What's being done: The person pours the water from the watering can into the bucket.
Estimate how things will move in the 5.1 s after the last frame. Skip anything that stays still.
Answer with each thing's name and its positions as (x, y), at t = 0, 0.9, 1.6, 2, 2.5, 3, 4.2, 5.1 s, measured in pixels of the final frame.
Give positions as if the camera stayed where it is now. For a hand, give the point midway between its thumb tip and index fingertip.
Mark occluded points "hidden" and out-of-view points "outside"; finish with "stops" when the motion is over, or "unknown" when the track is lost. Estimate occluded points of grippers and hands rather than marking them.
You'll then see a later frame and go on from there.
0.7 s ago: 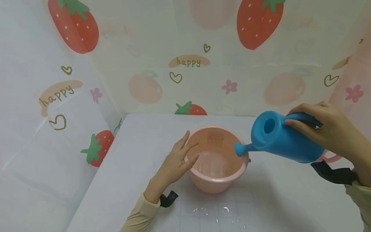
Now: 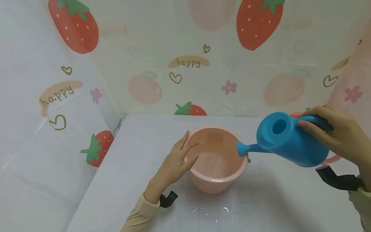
blue watering can: (293, 139) (296, 144) (299, 147) (301, 149) (302, 152) (302, 152) (299, 154) (297, 154)
right hand: (289, 122) (299, 126) (306, 129) (309, 131) (313, 134) (315, 135) (313, 142) (310, 147)

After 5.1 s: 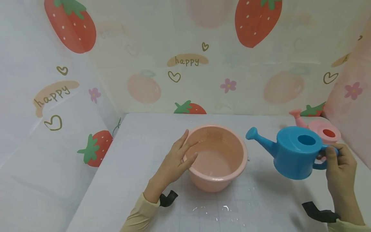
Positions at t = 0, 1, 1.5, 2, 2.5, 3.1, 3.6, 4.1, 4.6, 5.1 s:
right hand: (311, 145) (305, 149) (306, 150) (306, 150) (305, 152) (304, 154) (303, 154) (303, 154) (304, 153) (311, 152)

